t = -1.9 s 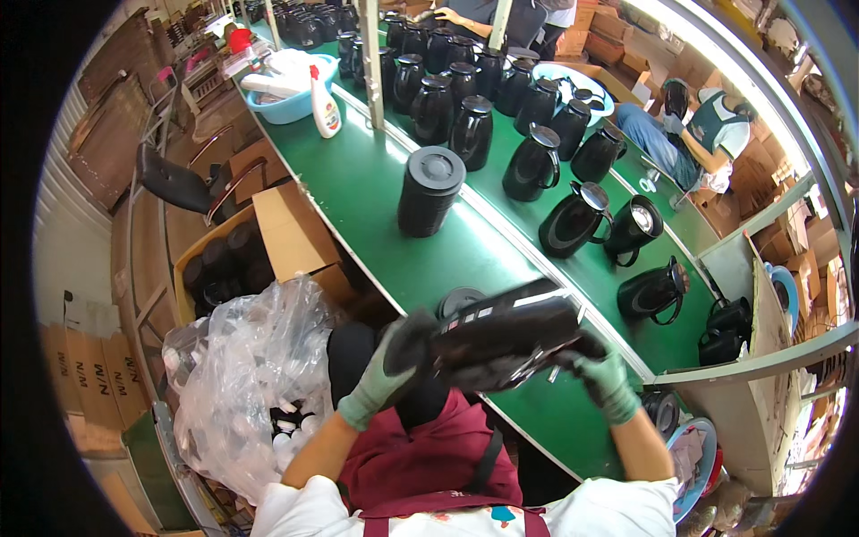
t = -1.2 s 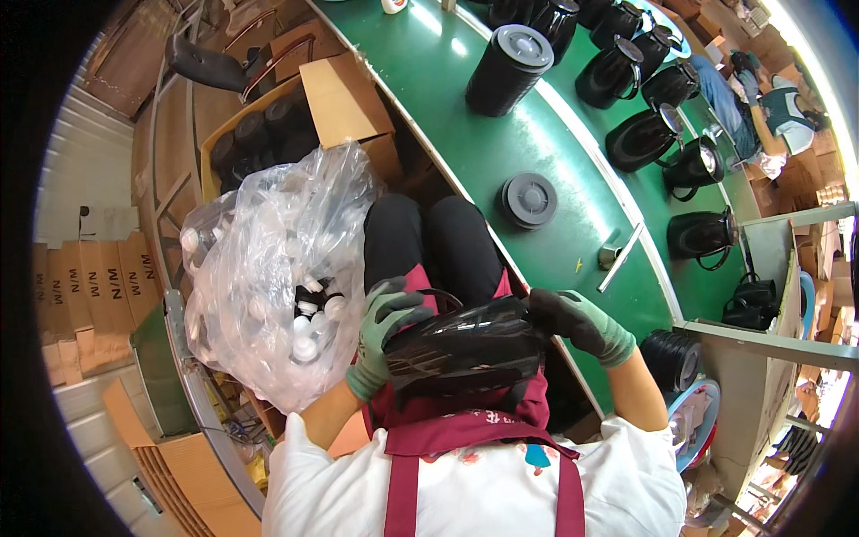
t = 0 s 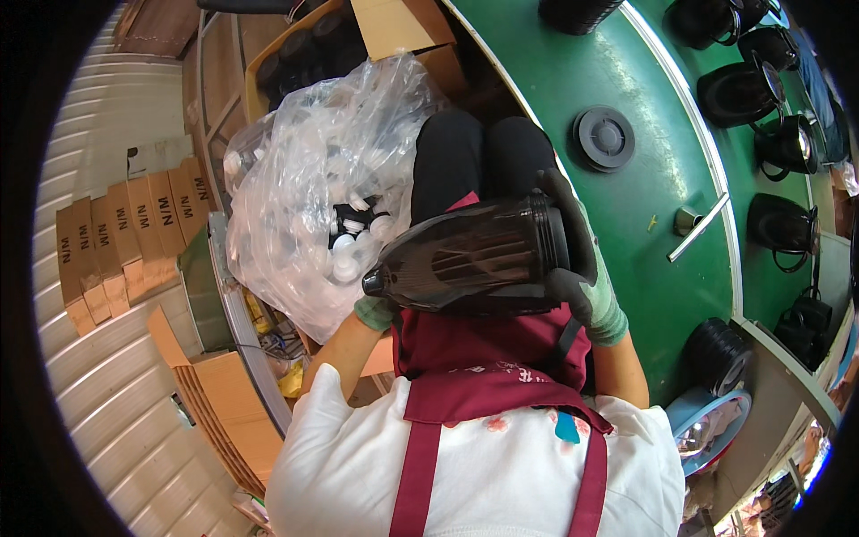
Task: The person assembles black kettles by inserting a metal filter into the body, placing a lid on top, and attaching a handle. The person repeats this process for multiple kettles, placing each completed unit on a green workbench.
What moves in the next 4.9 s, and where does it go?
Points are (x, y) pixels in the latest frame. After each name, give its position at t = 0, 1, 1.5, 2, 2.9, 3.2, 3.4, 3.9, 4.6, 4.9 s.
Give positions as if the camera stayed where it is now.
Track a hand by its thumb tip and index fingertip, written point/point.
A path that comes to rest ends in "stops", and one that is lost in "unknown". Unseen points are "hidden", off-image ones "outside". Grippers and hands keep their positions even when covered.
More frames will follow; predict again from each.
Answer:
black kettle body: (463, 258) (503, 248) (512, 257) (484, 244) (607, 249) (586, 225) (525, 209) (479, 244) (477, 255) (475, 252)
round black base cap: (553, 242) (573, 242) (573, 248) (565, 240) (604, 210) (616, 200) (623, 194) (496, 217) (476, 215) (464, 216)
metal T-handle wrench: (694, 224) (694, 224) (694, 224) (694, 224) (694, 224) (694, 224) (694, 224) (694, 224) (583, 145) (481, 184)
left hand: (401, 250)/(429, 240) (444, 236)/(438, 201) (460, 262)/(458, 220) (427, 226)/(425, 198) (582, 321)/(598, 234) (510, 309)/(513, 247) (473, 286)/(455, 238) (470, 271)/(450, 191) (486, 258)/(446, 194) (460, 184)/(450, 146)
right hand: (542, 283)/(551, 177) (579, 233)/(562, 190) (578, 217)/(553, 205) (570, 206)/(549, 170) (573, 237)/(588, 188) (655, 196)/(618, 159) (618, 177)/(603, 143) (488, 229)/(486, 189) (615, 190)/(618, 148) (523, 182)/(495, 152)

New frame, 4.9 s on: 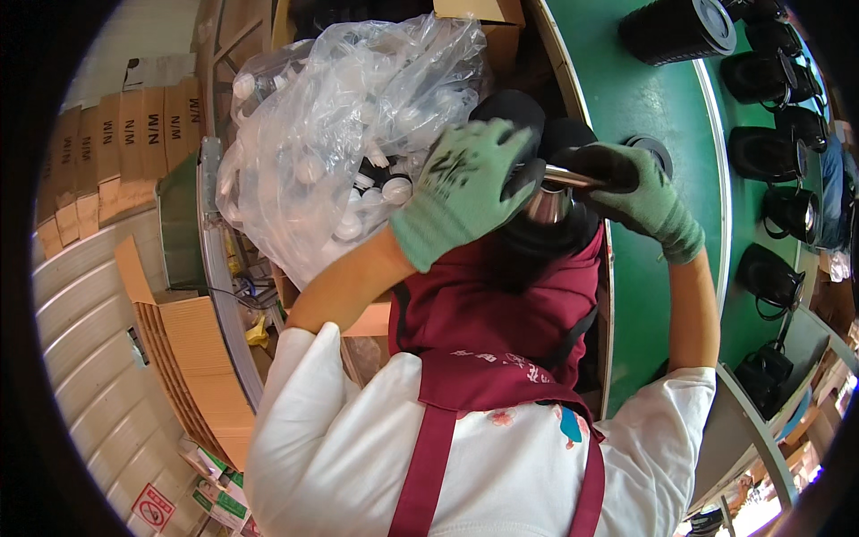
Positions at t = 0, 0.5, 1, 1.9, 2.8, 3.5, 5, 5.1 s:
black kettle body: (533, 252) (533, 252) (533, 252) (533, 252) (533, 252) (599, 217) (683, 222) (690, 230)
metal T-handle wrench: (552, 185) (548, 178) (527, 205) (497, 178) (546, 180) (677, 281) stops
black and white kettle lid: hidden hidden hidden hidden hidden hidden (681, 313) (730, 283)
left hand: (528, 178)/(530, 137) (528, 188)/(534, 148) (526, 178)/(540, 157) (495, 211)/(478, 191) (512, 173)/(544, 124) (533, 165)/(534, 130) (656, 288)/(666, 234) (662, 260)/(680, 177)
right hand: (587, 194)/(567, 157) (567, 182)/(561, 133) (564, 271)/(544, 252) (474, 131)/(471, 128) (587, 194)/(595, 186) (637, 291)/(694, 254) (656, 338)/(708, 269) (692, 290)/(748, 243)

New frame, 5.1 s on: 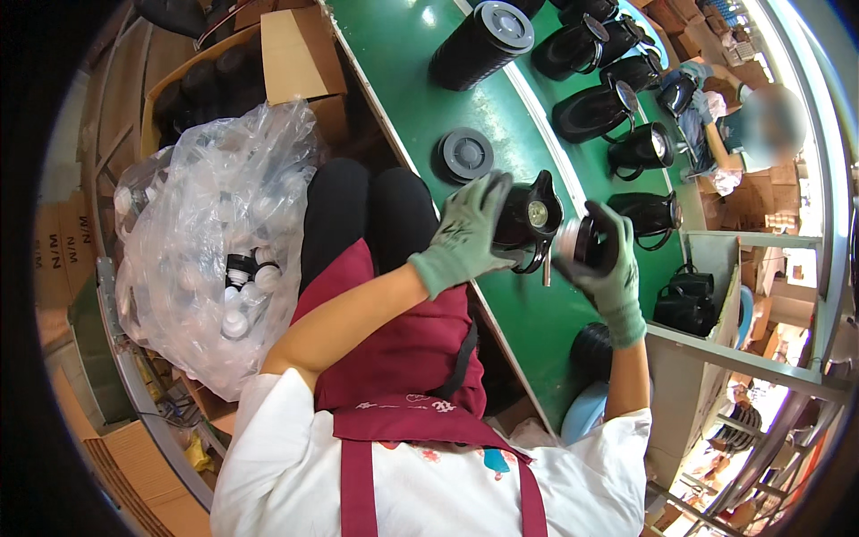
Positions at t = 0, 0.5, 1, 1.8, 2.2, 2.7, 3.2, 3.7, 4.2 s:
black and white kettle lid: (581, 244) (555, 211) (554, 208) (556, 211) (557, 211) (556, 208) (565, 209) (559, 209) (560, 215)
left hand: (513, 255)/(500, 178) (525, 252)/(523, 176) stops
right hand: (547, 267)/(584, 203) (554, 245)/(546, 179) (574, 241)/(534, 203) (556, 254)/(565, 182) (564, 245)/(540, 187) (572, 234)/(534, 207) (565, 245)/(571, 169) (575, 240)/(545, 192) (571, 247)/(547, 185)

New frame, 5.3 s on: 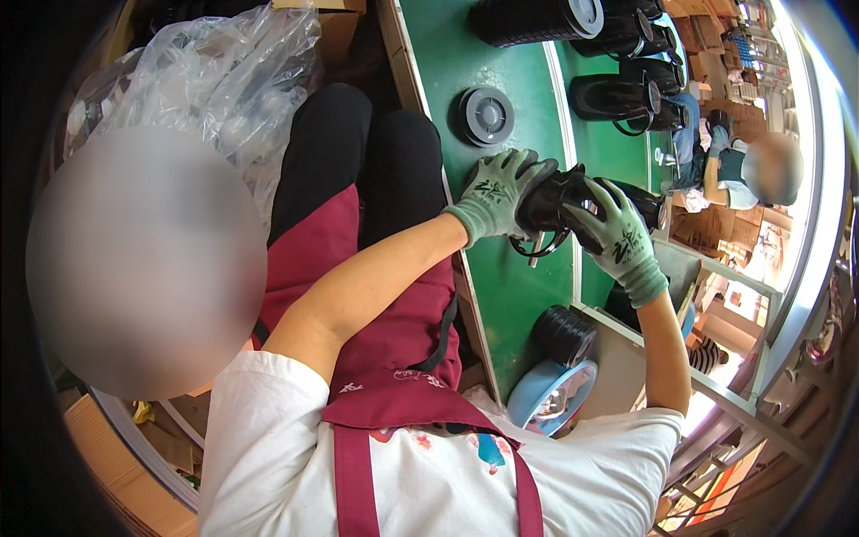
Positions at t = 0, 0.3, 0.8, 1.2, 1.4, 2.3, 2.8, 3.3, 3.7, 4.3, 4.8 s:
black kettle body: (542, 204) (543, 203) (542, 203) (525, 200) (524, 200) (606, 156) (623, 141) stops
black and white kettle lid: (578, 205) (580, 207) (577, 202) (556, 205) (552, 204) (651, 180) (661, 146) stops
black kettle body: hidden hidden hidden hidden hidden hidden hidden (630, 281) (589, 282) (406, 289) (392, 278)
left hand: (526, 237)/(550, 161) (525, 236)/(549, 160) (534, 231)/(540, 159) (512, 228)/(543, 158) (520, 226)/(552, 164) (486, 223)/(503, 178) (453, 242)/(470, 183) (470, 245)/(488, 194) (490, 259)/(537, 242) (346, 279)/(362, 248) (335, 255)/(359, 236)
right hand: (581, 238)/(563, 196) (587, 224)/(615, 158) (551, 210)/(584, 172) (538, 232)/(563, 172) (528, 222)/(560, 171) (635, 173)/(658, 181) (679, 238)/(690, 256) (631, 285)/(644, 294) (614, 315)/(626, 295) (484, 249)/(461, 243) (452, 303)/(455, 237)

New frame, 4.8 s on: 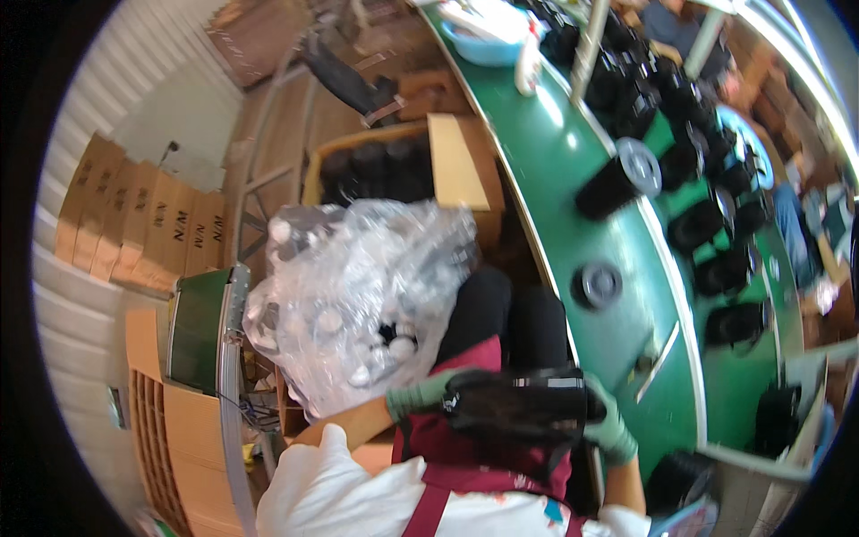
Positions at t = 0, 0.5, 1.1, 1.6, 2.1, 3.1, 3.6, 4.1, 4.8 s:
metal T-handle wrench: (652, 361) (652, 361) (652, 361) (652, 361) (652, 361) (652, 361) (652, 361) (652, 361) (526, 341)
black kettle body: (517, 405) (469, 369) (475, 370) (482, 378) (488, 379) (494, 388) (499, 370) (503, 377) (503, 389)
round black base cap: (597, 285) (597, 285) (554, 355) (560, 371) (570, 364) (561, 374) (573, 359) (518, 358) (508, 365)
left hand: (478, 383)/(498, 375) (453, 364)/(473, 352) (434, 359)/(463, 348) (433, 355)/(453, 341) (449, 368)/(459, 345) (459, 382)/(473, 341) (457, 371)/(460, 332) (491, 402)/(494, 338) (509, 327)/(519, 302)
right hand: (560, 428)/(570, 379) (562, 330)/(560, 310) (555, 381)/(558, 313) (552, 380)/(557, 331) (576, 353)/(566, 324) (558, 352)/(537, 332) (573, 350)/(558, 321) (541, 370)/(549, 336) (544, 353)/(543, 320)

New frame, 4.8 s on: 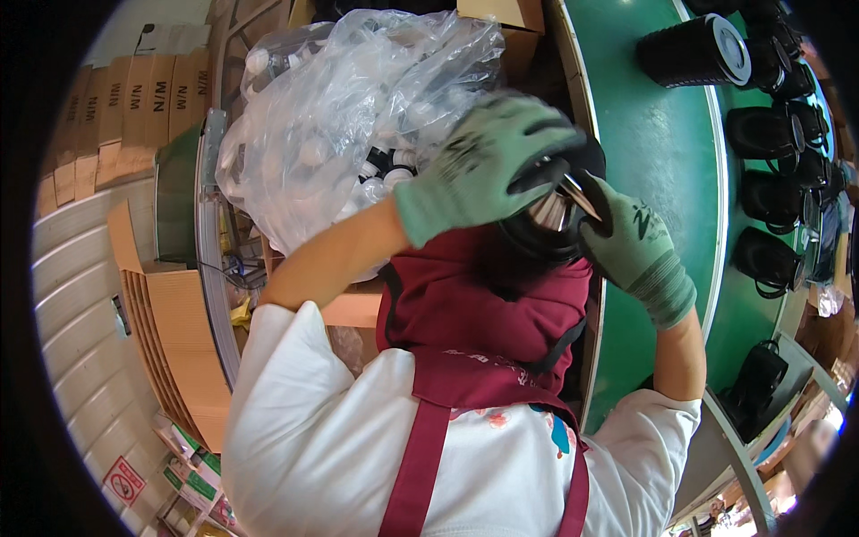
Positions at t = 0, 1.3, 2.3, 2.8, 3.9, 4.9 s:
metal T-handle wrench: (558, 196) (501, 202) (543, 189) (687, 206) (684, 264) (684, 264)
black kettle body: (526, 258) (526, 258) (526, 258) (531, 242) (679, 203) (696, 221)
round black base cap: (542, 231) (542, 231) (542, 231) (552, 209) hidden hidden
black and white kettle lid: hidden hidden hidden hidden (393, 167) (734, 224)
left hand: (544, 175)/(564, 143) (539, 209)/(518, 213) (504, 187)/(536, 180) (520, 260)/(552, 195) (401, 179)/(389, 163) (679, 244)/(706, 171)
right hand: (581, 220)/(586, 175) (520, 152)/(515, 131) (558, 207)/(577, 194) (679, 242)/(684, 234) (681, 245)/(693, 241) (717, 238)/(753, 200)

